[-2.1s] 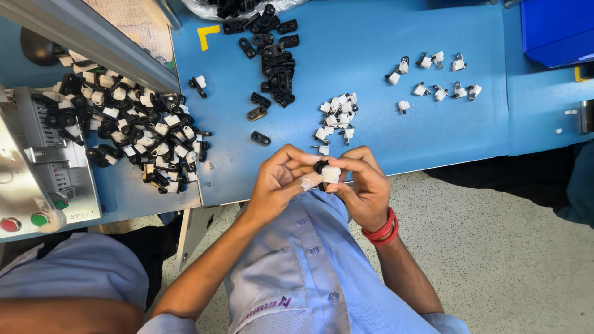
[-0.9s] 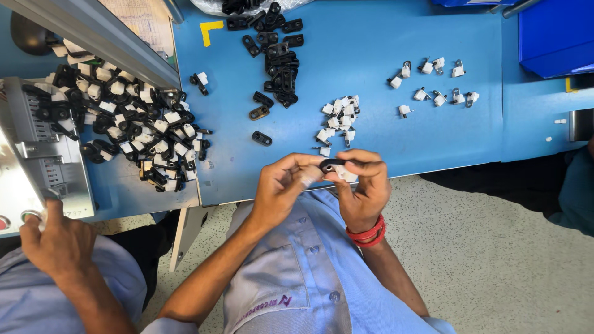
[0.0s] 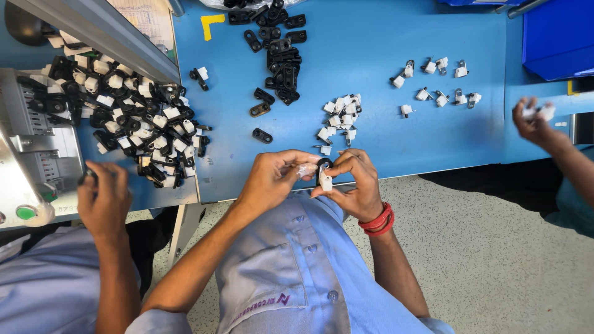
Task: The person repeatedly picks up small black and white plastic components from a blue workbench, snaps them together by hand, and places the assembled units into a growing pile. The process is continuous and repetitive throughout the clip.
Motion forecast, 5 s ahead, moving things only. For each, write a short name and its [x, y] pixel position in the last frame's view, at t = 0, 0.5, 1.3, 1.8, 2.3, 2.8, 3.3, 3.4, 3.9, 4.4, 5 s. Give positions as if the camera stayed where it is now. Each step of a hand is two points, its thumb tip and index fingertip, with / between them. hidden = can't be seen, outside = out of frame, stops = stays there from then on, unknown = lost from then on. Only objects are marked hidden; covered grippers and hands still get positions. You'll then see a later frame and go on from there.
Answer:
black plastic plate: [323, 168] [324, 153] [204, 126] hidden hidden hidden hidden hidden hidden hidden hidden
white plastic clip: [326, 181] [332, 162] [199, 131] hidden hidden hidden hidden hidden hidden hidden hidden
black plastic plate: [262, 135] [262, 135] [262, 135] [301, 154] [310, 176] [314, 177] [312, 170] [318, 170] [324, 166] [311, 167] [327, 162]
white plastic clip: [326, 149] [325, 152] [323, 154] [312, 154] [323, 172] [314, 171] [317, 176] [324, 175] [332, 169] [318, 172] [340, 168]
left hand: [306, 168]/[316, 156] [308, 165]/[315, 145] [199, 136]/[179, 119] [293, 162]/[294, 146] [302, 164]/[309, 166] [301, 180]/[296, 171] [301, 178]/[304, 166] [306, 176]/[309, 172] [305, 173]/[312, 167] [309, 165]/[303, 166] [305, 159]/[316, 158]
right hand: [311, 194]/[333, 173] [320, 174]/[333, 155] [315, 157]/[332, 152] [310, 162]/[312, 146] [328, 171]/[324, 163] [317, 172]/[314, 158] [311, 187]/[323, 164] [312, 185]/[328, 167] [317, 177]/[340, 160] [312, 175]/[336, 149] [323, 165]/[339, 158]

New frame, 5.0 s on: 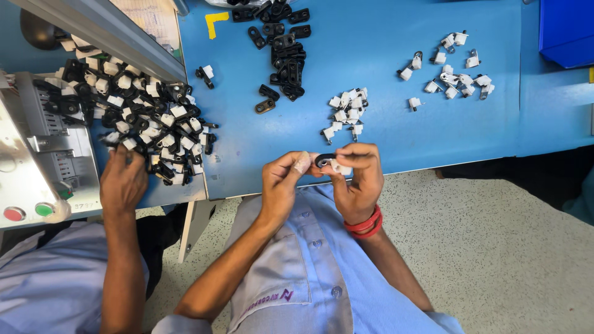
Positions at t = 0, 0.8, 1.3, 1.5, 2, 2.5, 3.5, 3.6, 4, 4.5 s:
black plastic plate: [325, 161] [331, 177] [329, 167] [322, 157] [112, 126] [111, 152] stops
white plastic clip: [340, 168] [331, 193] [330, 182] [332, 162] [123, 121] hidden hidden hidden hidden hidden
black plastic plate: [265, 107] [265, 107] [265, 107] [265, 107] [265, 107] [265, 114] [310, 183] [308, 178] [316, 183] [314, 174]
white plastic clip: [357, 130] [357, 130] [357, 130] [357, 130] [353, 132] [333, 150] [318, 184] [316, 181] [321, 190] [325, 181]
left hand: [306, 160]/[317, 159] [310, 182]/[322, 167] [318, 179]/[320, 154] [307, 167]/[309, 143] [121, 134]/[105, 118] [265, 119]/[254, 91] [303, 197]/[302, 185] [301, 192]/[301, 177] [310, 185]/[316, 182] [306, 176]/[313, 170]
right hand: [323, 165]/[339, 158] [315, 213]/[338, 183] [313, 195]/[338, 169] [320, 173]/[332, 151] [353, 133]/[364, 125] [329, 152]/[337, 143] [323, 190]/[318, 177] [316, 186]/[316, 168] [314, 198]/[327, 180] [319, 181]/[334, 167]

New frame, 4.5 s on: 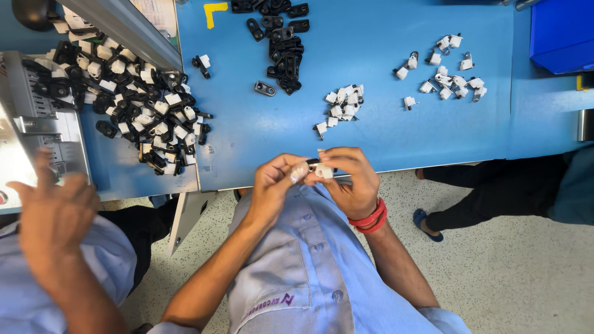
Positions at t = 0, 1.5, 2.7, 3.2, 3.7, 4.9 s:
black plastic plate: [314, 162] [327, 160] [129, 110] [105, 134] stops
white plastic clip: [324, 171] [329, 177] [138, 108] [108, 128] stops
black plastic plate: [265, 88] [265, 88] [265, 88] [265, 88] [271, 104] [303, 167]
white plastic clip: [321, 128] [321, 128] [321, 128] [308, 144] [315, 132] [314, 165]
left hand: [303, 167]/[311, 161] [315, 166]/[319, 154] [142, 139]/[133, 113] [233, 111]/[229, 88] [266, 108]/[265, 90] [302, 157]/[303, 162]
right hand: [318, 171]/[334, 158] [312, 187]/[333, 163] [325, 136]/[331, 122] [305, 148]/[307, 137] [312, 136]/[315, 123] [321, 167]/[316, 160]

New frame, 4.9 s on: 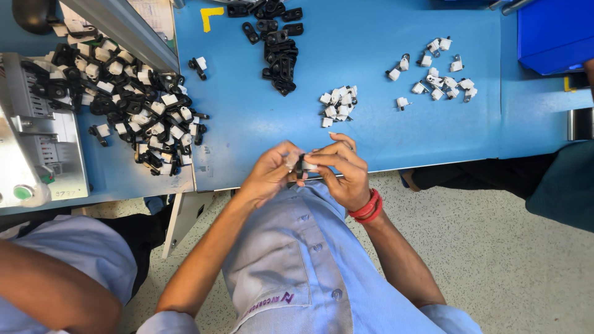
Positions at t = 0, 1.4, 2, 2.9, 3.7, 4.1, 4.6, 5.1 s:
black plastic plate: [299, 166] [321, 166] [314, 187] [316, 168] [214, 116] hidden hidden hidden
white plastic clip: [309, 164] [324, 177] [322, 194] [322, 182] [228, 116] hidden hidden hidden
black plastic plate: hidden hidden hidden [288, 86] [288, 86] [288, 86] [285, 95] [273, 133]
white plastic clip: hidden hidden hidden hidden hidden [331, 108] [314, 105] [299, 140]
left hand: [297, 156]/[298, 162] [309, 172]/[315, 166] [304, 175]/[306, 174] [301, 172]/[310, 160] [211, 137]/[209, 120] [140, 117]/[118, 101] [278, 90]/[269, 78] [271, 138]/[268, 118]
right hand: [316, 166]/[311, 159] [319, 176]/[330, 167] [309, 208]/[319, 183] [309, 202]/[324, 174] [318, 161]/[332, 129] [330, 121]/[335, 105] [305, 117]/[320, 103] [293, 149]/[301, 143]

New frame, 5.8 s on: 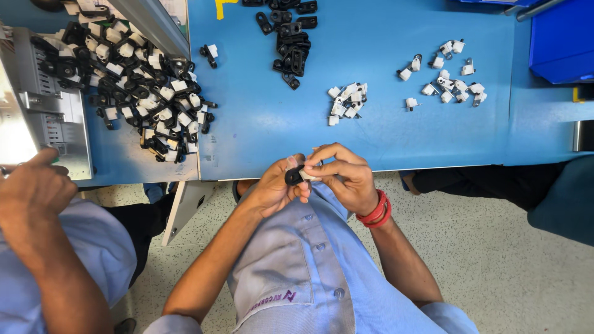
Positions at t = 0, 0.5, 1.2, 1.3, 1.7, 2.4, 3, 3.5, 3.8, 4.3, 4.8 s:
black plastic plate: [294, 175] [315, 150] [336, 159] [337, 158] [331, 159] [309, 174] [315, 160] [310, 156] [253, 142] hidden hidden
white plastic clip: [309, 173] [326, 152] [347, 163] [347, 164] [344, 166] [315, 187] [318, 175] [315, 169] [262, 137] hidden hidden
black plastic plate: [291, 81] [291, 81] [291, 81] [291, 81] [291, 81] [291, 81] [291, 81] [291, 81] [291, 81] [291, 81] [328, 96]
left hand: [294, 159]/[302, 171] [311, 162]/[305, 146] [313, 171]/[321, 163] [317, 169]/[323, 163] [308, 165]/[315, 159] [290, 174]/[302, 164] [305, 174]/[309, 151] [304, 169]/[305, 148] [253, 151]/[245, 135] [213, 89]/[186, 79] [307, 115]/[306, 103]
right hand: [315, 174]/[309, 169] [321, 160]/[324, 139] [331, 169]/[357, 159] [332, 169]/[354, 156] [332, 168]/[351, 160] [302, 201]/[317, 175] [303, 190]/[322, 164] [304, 177]/[318, 156] [309, 167]/[315, 138] [340, 118]/[336, 107] [333, 124]/[337, 112]

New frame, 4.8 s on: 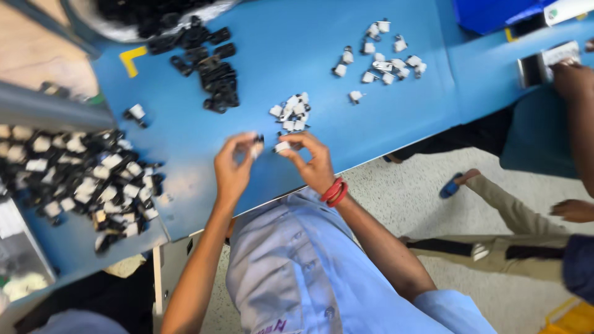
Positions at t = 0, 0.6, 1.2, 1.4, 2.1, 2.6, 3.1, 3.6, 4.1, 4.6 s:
black plastic plate: [257, 142] [267, 217] [263, 197] [275, 198] [276, 198] [268, 213] [274, 197] [266, 184] [229, 172] [198, 162]
white plastic clip: [282, 147] [278, 201] [280, 194] [288, 196] [297, 192] [285, 217] [286, 203] [279, 182] [239, 169] [203, 158]
black plastic plate: [214, 106] [214, 106] [214, 106] [214, 106] [214, 106] [214, 106] [214, 106] [214, 106] [214, 106] [254, 157]
left hand: [258, 147]/[253, 136] [270, 202]/[269, 193] [272, 194]/[274, 181] [280, 193]/[286, 188] [268, 194]/[276, 189] [264, 191]/[272, 193] [270, 203]/[274, 180] [266, 193]/[261, 172] [230, 150]/[219, 137] [250, 158]/[247, 144]
right hand: [283, 152]/[283, 139] [285, 198]/[273, 191] [280, 203]/[283, 183] [284, 202]/[296, 186] [282, 197]/[295, 182] [280, 232]/[282, 206] [280, 220]/[286, 192] [281, 191]/[275, 166] [290, 125]/[284, 109] [288, 154]/[292, 142]

